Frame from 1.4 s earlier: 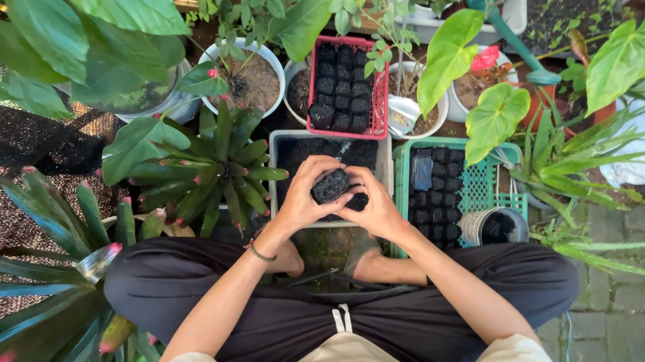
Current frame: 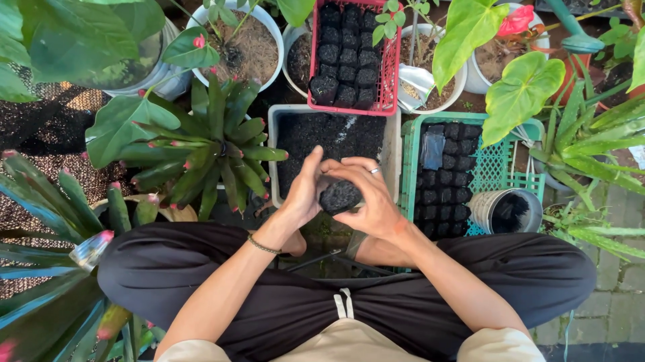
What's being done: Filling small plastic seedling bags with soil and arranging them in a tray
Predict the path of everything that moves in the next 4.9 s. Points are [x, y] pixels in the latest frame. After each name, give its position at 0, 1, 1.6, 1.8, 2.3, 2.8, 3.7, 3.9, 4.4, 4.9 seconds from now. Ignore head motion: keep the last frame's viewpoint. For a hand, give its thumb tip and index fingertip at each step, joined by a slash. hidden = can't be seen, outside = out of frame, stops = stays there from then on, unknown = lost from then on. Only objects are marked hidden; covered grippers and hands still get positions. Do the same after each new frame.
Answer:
small soil-filled plastic seedling bag: [340, 196] [333, 195] [335, 187] [335, 194] [337, 199] [333, 199] [344, 177] [337, 187] [336, 190] [331, 185]
left hand: [313, 150]/[345, 171] [314, 150]/[343, 168] [316, 155]/[342, 161] [318, 157]/[340, 168] [307, 143]/[346, 164] [305, 145]/[343, 163] [321, 152]/[336, 152] [318, 153]/[337, 158] [312, 144]/[343, 160] [313, 146]/[335, 159]
right hand: [326, 211]/[331, 173] [320, 205]/[327, 172] [313, 212]/[331, 155] [319, 208]/[324, 170] [317, 201]/[327, 167] [318, 201]/[326, 169] [318, 200]/[342, 152] [325, 197]/[329, 159] [318, 200]/[328, 166] [325, 196]/[326, 166]

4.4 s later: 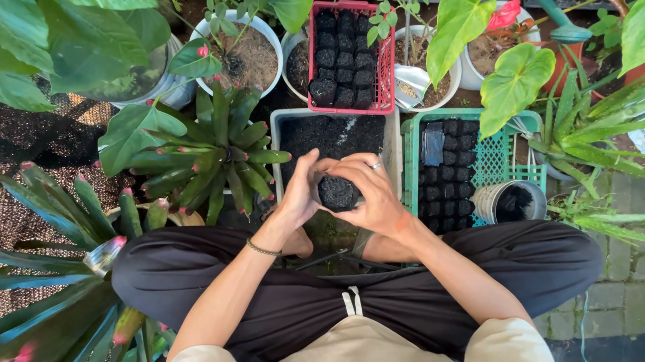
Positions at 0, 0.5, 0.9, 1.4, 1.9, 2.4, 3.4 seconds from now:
small soil-filled plastic seedling bag: [338, 192] [333, 188] [364, 143] [363, 93] [348, 78] [346, 82] [345, 85]
left hand: [312, 150]/[343, 164] [313, 151]/[336, 163] [325, 168]/[319, 161] [337, 194]/[335, 181] [324, 183]/[322, 170] [325, 181]/[322, 169] [328, 150]/[334, 141]
right hand: [320, 203]/[328, 169] [327, 199]/[326, 169] [353, 163]/[367, 131] [355, 107]/[363, 80] [347, 92]/[349, 68] [348, 95]/[348, 71] [343, 149]/[345, 130]

